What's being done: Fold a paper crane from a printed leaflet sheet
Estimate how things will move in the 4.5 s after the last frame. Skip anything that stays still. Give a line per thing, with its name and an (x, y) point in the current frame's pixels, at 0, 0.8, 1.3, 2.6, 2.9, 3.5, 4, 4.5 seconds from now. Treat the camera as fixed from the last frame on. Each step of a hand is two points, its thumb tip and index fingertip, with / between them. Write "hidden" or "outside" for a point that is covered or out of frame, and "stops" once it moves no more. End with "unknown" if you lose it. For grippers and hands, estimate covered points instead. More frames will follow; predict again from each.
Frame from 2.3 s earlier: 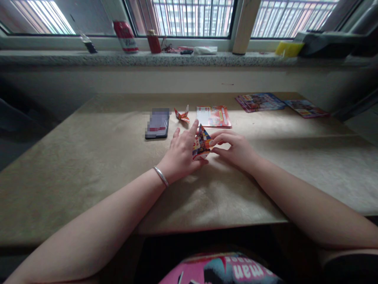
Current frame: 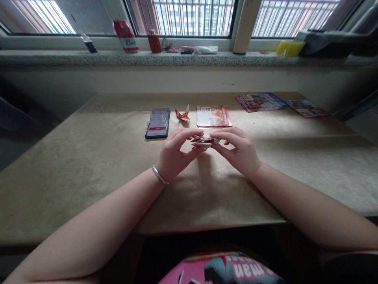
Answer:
left hand: (206, 147)/(203, 135) (207, 152)/(208, 138) (206, 147)/(207, 141) (207, 152)/(205, 142) (206, 151)/(206, 142) (205, 147)/(205, 145) stops
right hand: (214, 145)/(209, 137) (213, 146)/(211, 137) (212, 146)/(210, 139) (213, 145)/(212, 139) (213, 146)/(211, 139) (212, 146)/(213, 142) stops

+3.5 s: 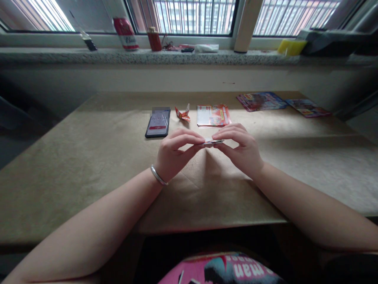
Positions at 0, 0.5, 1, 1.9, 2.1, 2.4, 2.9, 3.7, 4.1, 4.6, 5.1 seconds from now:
partly folded printed leaflet sheet: (209, 143) (208, 140) (209, 140) (209, 137) (209, 137) (208, 138) (207, 137) stops
left hand: (205, 147)/(205, 145) (206, 147)/(205, 143) (206, 147)/(204, 144) (207, 146)/(206, 147) (208, 146)/(205, 147) (208, 146)/(204, 146) (206, 145)/(202, 144) (203, 143)/(200, 143) (204, 144)/(202, 146) (205, 147)/(206, 130) (204, 146)/(199, 125)
right hand: (213, 145)/(213, 142) (215, 144)/(214, 143) (215, 145)/(214, 144) (212, 147)/(213, 147) (213, 146)/(214, 147) (215, 145)/(214, 146) (216, 143)/(215, 144) (220, 140)/(218, 139) (219, 142)/(217, 143) (220, 143)/(220, 145) (215, 146)/(214, 144)

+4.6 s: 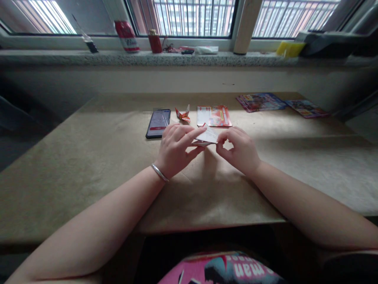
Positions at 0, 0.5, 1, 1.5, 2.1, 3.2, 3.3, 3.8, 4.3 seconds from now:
partly folded printed leaflet sheet: (207, 137) (206, 136) (213, 154) (216, 150) (215, 150) (212, 152) (211, 152) (207, 150) (207, 149)
left hand: (205, 148)/(206, 130) (203, 146)/(199, 126) (205, 154)/(205, 154) (208, 160)/(208, 158) (209, 164)/(215, 156) (208, 162)/(211, 157) (208, 162)/(211, 156) (195, 160)/(193, 134) (196, 156)/(195, 148)
right hand: (220, 143)/(219, 145) (215, 147)/(214, 144) (228, 129)/(222, 133) (224, 144)/(219, 131) (221, 151)/(220, 143) (223, 163)/(215, 151) (223, 162)/(215, 150) (224, 154)/(218, 147) (220, 153)/(218, 146)

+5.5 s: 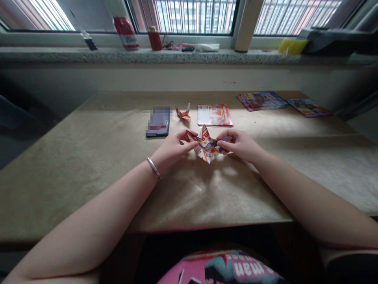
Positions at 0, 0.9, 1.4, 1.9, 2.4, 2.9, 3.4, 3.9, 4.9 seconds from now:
left hand: (201, 144)/(198, 138) (206, 149)/(206, 142) (206, 148)/(208, 145) (207, 147)/(206, 144) (206, 138)/(205, 134) (200, 133)/(188, 113) (201, 136)/(185, 123) (200, 136)/(198, 122) (210, 164)/(209, 128)
right hand: (213, 144)/(217, 141) (211, 149)/(211, 141) (211, 151)/(210, 141) (210, 148)/(211, 140) (209, 141)/(209, 136) (211, 138)/(210, 136) (210, 143)/(209, 135) (210, 142)/(209, 134) (212, 139)/(213, 134)

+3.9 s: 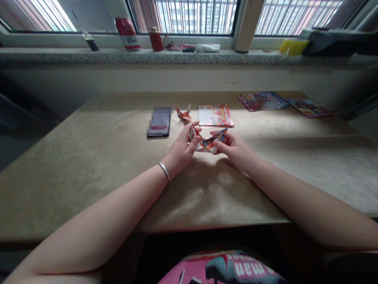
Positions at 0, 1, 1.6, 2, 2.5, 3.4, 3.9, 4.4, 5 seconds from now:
partly folded printed leaflet sheet: (206, 143) (211, 142) (208, 141) (207, 140) (208, 139) (208, 136) (204, 137) (207, 138) (208, 135)
left hand: (201, 137)/(199, 123) (211, 165)/(210, 129) (207, 148)/(208, 130) (209, 146)/(195, 118) (208, 143)/(207, 128) (209, 145)/(201, 135) (209, 142)/(204, 134) (193, 141)/(198, 134) (202, 140)/(201, 132)
right hand: (211, 143)/(210, 135) (213, 140)/(214, 135) (216, 141)/(210, 136) (212, 141)/(210, 139) (211, 145)/(212, 142) (210, 143)/(210, 140) (216, 139)/(222, 127) (216, 139)/(216, 132) (216, 138)/(215, 128)

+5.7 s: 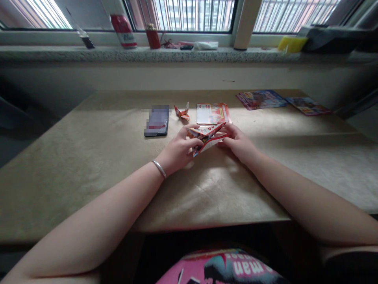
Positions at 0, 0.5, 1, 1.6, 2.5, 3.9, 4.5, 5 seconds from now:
left hand: (200, 151)/(204, 148) (200, 159)/(209, 151) (200, 156)/(206, 150) (192, 151)/(201, 126) unknown
right hand: (218, 140)/(214, 126) (211, 144)/(213, 130) (215, 147)/(213, 131) (222, 150)/(208, 129) (215, 150)/(211, 138) (210, 143)/(210, 139) stops

